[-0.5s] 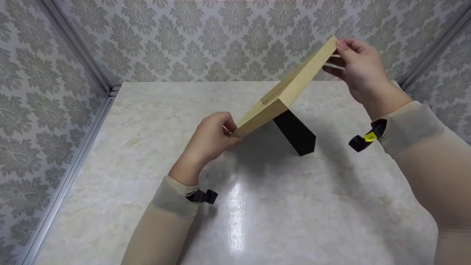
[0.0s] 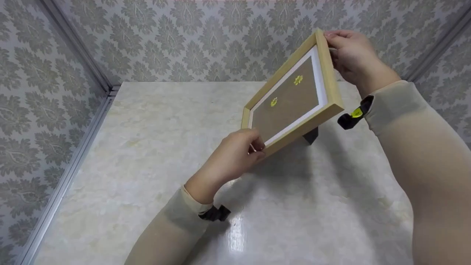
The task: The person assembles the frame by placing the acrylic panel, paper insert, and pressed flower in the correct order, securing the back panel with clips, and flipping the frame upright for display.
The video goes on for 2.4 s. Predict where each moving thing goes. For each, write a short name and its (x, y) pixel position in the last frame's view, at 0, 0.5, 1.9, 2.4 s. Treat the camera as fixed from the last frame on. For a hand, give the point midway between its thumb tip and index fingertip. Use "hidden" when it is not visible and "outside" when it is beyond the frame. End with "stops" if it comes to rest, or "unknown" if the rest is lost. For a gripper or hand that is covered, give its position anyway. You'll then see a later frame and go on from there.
left hand: (258, 152) (239, 125) (238, 106) (232, 118)
right hand: (317, 36) (340, 50) (348, 89) (359, 68)

